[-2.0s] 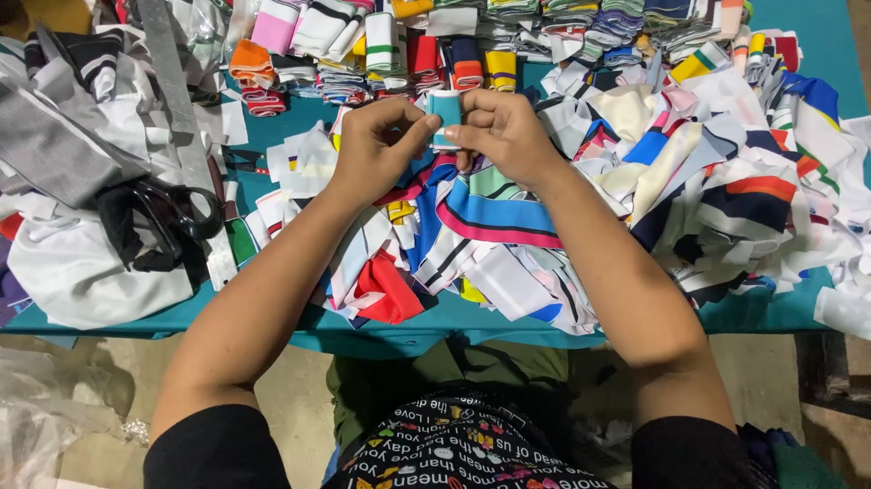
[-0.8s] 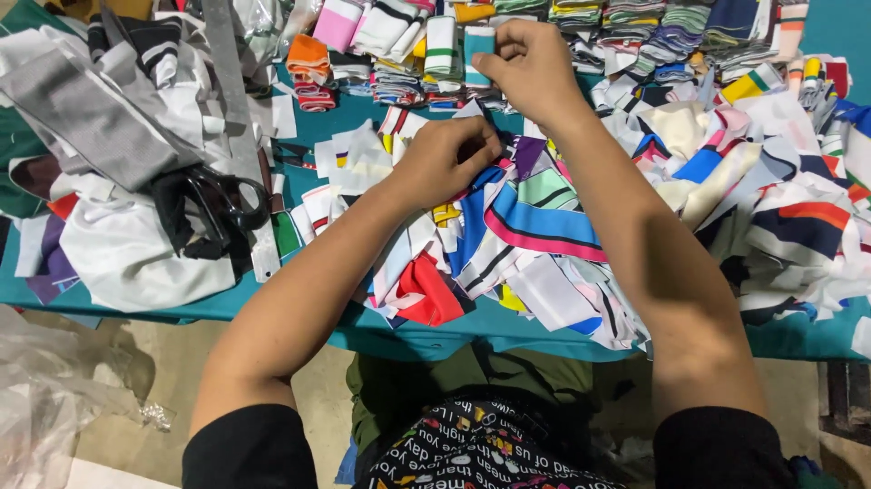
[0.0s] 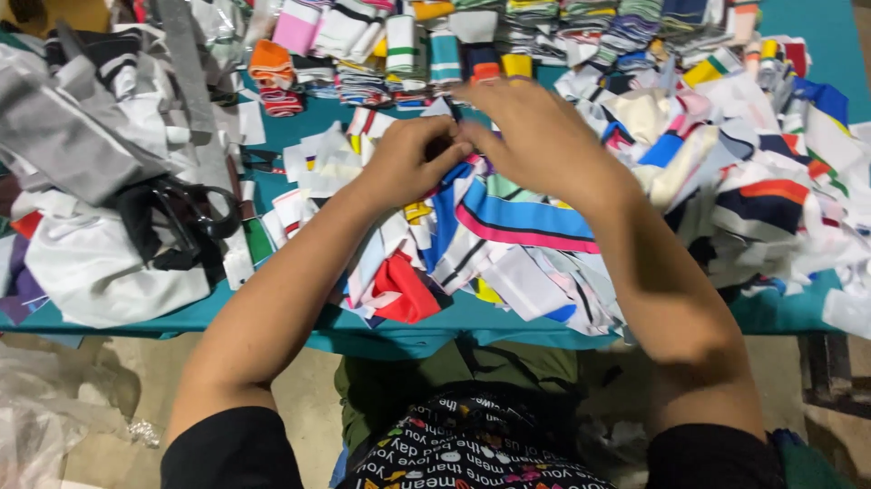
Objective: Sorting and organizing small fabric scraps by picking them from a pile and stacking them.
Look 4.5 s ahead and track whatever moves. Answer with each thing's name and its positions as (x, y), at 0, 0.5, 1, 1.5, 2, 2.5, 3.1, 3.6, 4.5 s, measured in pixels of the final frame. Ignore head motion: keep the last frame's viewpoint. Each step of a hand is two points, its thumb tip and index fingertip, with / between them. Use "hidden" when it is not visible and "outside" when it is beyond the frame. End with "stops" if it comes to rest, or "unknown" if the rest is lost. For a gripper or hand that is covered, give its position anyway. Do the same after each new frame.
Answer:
black, white and grey fabric strip: hidden (583, 174) (612, 194) (601, 183) (532, 123) (541, 144) (443, 115) (510, 160) (514, 177)
blue fabric strip with black and pink stripes: (524, 221) (524, 221) (524, 221) (524, 221) (595, 159) (599, 144) (502, 194) stops
left hand: (468, 147)/(453, 151) (480, 151)/(477, 151) (583, 144)/(592, 145) (566, 121)/(567, 124) (424, 81)/(419, 115) (474, 132)/(456, 148) (316, 83)/(319, 55) (490, 173)/(480, 114) (483, 177)/(490, 177)
right hand: (460, 129)/(453, 90) (641, 200)/(646, 146) (676, 193)/(708, 181) (656, 218)/(663, 207) (706, 196)/(720, 191) (649, 143)/(654, 159) (510, 153)/(504, 136) (548, 174)/(546, 174) (542, 187)/(562, 173)

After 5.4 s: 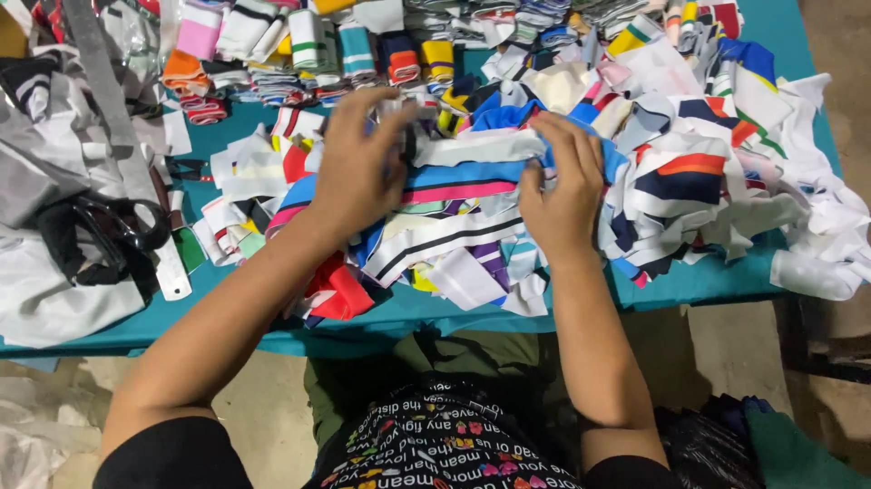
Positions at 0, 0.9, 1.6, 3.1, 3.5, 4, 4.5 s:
black, white and grey fabric strip: (470, 149) (472, 154) (451, 234) (441, 216) (448, 262) (468, 225) (447, 192)
blue fabric strip with black and pink stripes: (463, 181) (478, 190) (503, 186) (415, 218) stops
left hand: (388, 156)/(414, 106) (417, 153)/(416, 164) (395, 228)/(428, 211) (373, 193)/(381, 172) (410, 240)/(449, 216) (438, 246)/(440, 215) (397, 210)/(418, 168)
right hand: (542, 160)/(530, 122) (552, 150)/(533, 138) (528, 188)/(551, 151) (512, 236)/(498, 234) (464, 284)/(457, 279) (516, 261)/(511, 217) (469, 255)/(456, 233)

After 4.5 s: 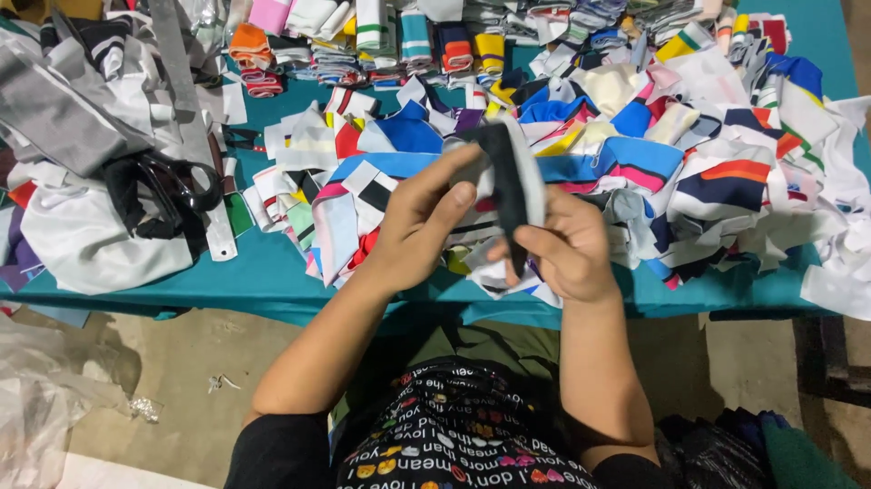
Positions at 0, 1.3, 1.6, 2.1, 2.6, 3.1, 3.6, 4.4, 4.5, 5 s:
black, white and grey fabric strip: (509, 170) (469, 160) (479, 138) (436, 149) (473, 154) (462, 146) (461, 145) (463, 131) (461, 125) (470, 123)
left hand: (463, 182)/(485, 144) (500, 213)/(478, 116) (463, 185)/(407, 93) (412, 159)/(384, 119) (473, 165)/(476, 106) (458, 150)/(427, 154) (455, 126)/(426, 135) (441, 100)/(446, 94) (436, 95)/(440, 85) (461, 117)/(464, 73)
right hand: (521, 234)/(510, 213) (471, 214)/(472, 204) (548, 176)/(543, 175) (459, 140)/(456, 141) (470, 140)/(466, 151) (470, 128)/(470, 125) (513, 16)/(530, 15) (462, 142)/(474, 144) (466, 139)/(485, 146) (477, 135)/(474, 128)

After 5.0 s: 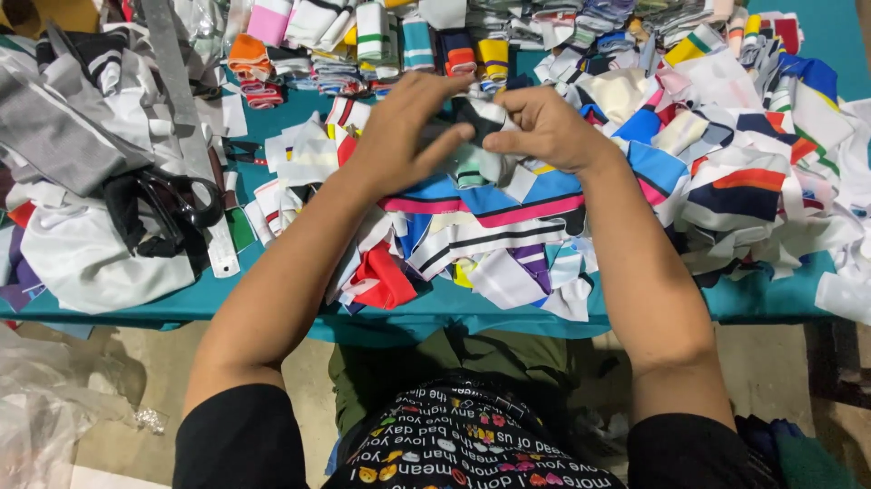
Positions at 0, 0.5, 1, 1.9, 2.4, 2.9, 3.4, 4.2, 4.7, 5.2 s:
black, white and grey fabric strip: (479, 133) (485, 151) (471, 122) (477, 131) (471, 131) (471, 136) (470, 108) (468, 131) (460, 126) (471, 112)
left hand: (470, 129)/(473, 83) (475, 142)/(465, 148) (450, 117)/(453, 115) (461, 128)/(460, 118) (449, 138)/(465, 132) (476, 138)/(463, 141) (465, 118)/(458, 123) (472, 137)/(463, 123) (468, 132)/(459, 109) (463, 120)/(455, 113)
right hand: (486, 146)/(483, 138) (482, 160)/(471, 137) (488, 131)/(476, 121) (483, 128)/(471, 122) (482, 113)/(481, 111) (487, 130)/(478, 126) (485, 96)/(484, 93) (485, 119)/(472, 113) (467, 133)/(468, 122) (486, 114)/(490, 110)

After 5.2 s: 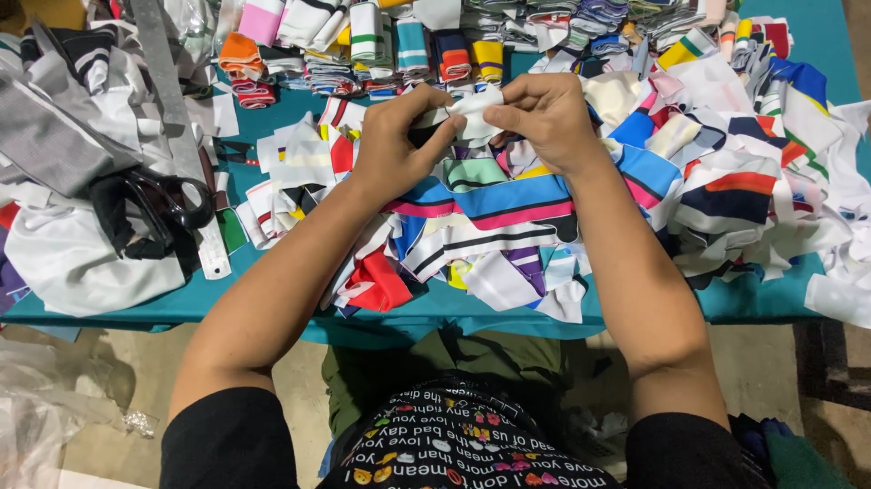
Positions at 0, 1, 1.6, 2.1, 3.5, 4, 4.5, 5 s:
black, white and grey fabric strip: (470, 113) (475, 104) (476, 126) (492, 188) (494, 110) (491, 110) (490, 114) (495, 104)
left hand: (462, 121)/(453, 113) (466, 133)/(441, 139) (418, 164)/(398, 179) (460, 215)/(463, 206) (389, 157)/(372, 157) (387, 154)/(384, 123) (385, 139)/(381, 129) (380, 124)/(378, 115)
right hand: (484, 115)/(488, 111) (531, 59)/(528, 54) (565, 80)/(559, 80) (541, 196)/(535, 195) (635, 58)/(636, 66) (621, 57)/(618, 67) (620, 61)/(612, 67) (620, 63)/(619, 79)

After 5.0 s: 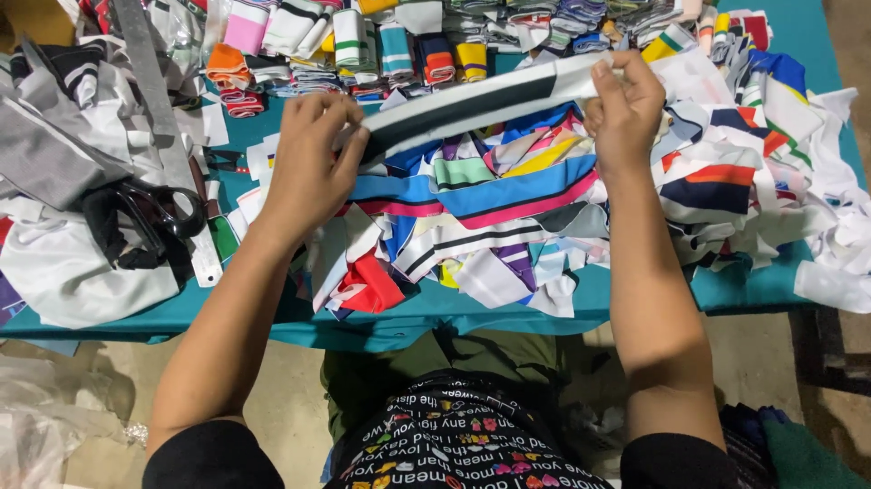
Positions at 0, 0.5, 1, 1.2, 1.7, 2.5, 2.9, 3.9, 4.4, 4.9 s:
black, white and grey fabric strip: (476, 109) (509, 114) (513, 125) (509, 127) (494, 134) (441, 167) (387, 178) (422, 145) (416, 153) (426, 140)
left hand: (365, 132)/(363, 123) (408, 157)/(406, 157) (410, 170)/(423, 189) (417, 185)/(428, 188) (392, 184)/(415, 191) (402, 162)/(413, 176) (393, 112)/(409, 162) (409, 146)/(411, 148) (416, 152)/(421, 151) (416, 144)/(420, 148)
right hand: (598, 64)/(597, 80) (630, 53)/(627, 60) (621, 52)/(615, 58) (617, 54)/(611, 59) (597, 61)/(591, 64) (478, 110)/(470, 108) (386, 200)/(373, 141) (441, 144)/(405, 124) (439, 143)/(428, 151) (451, 123)/(437, 134)

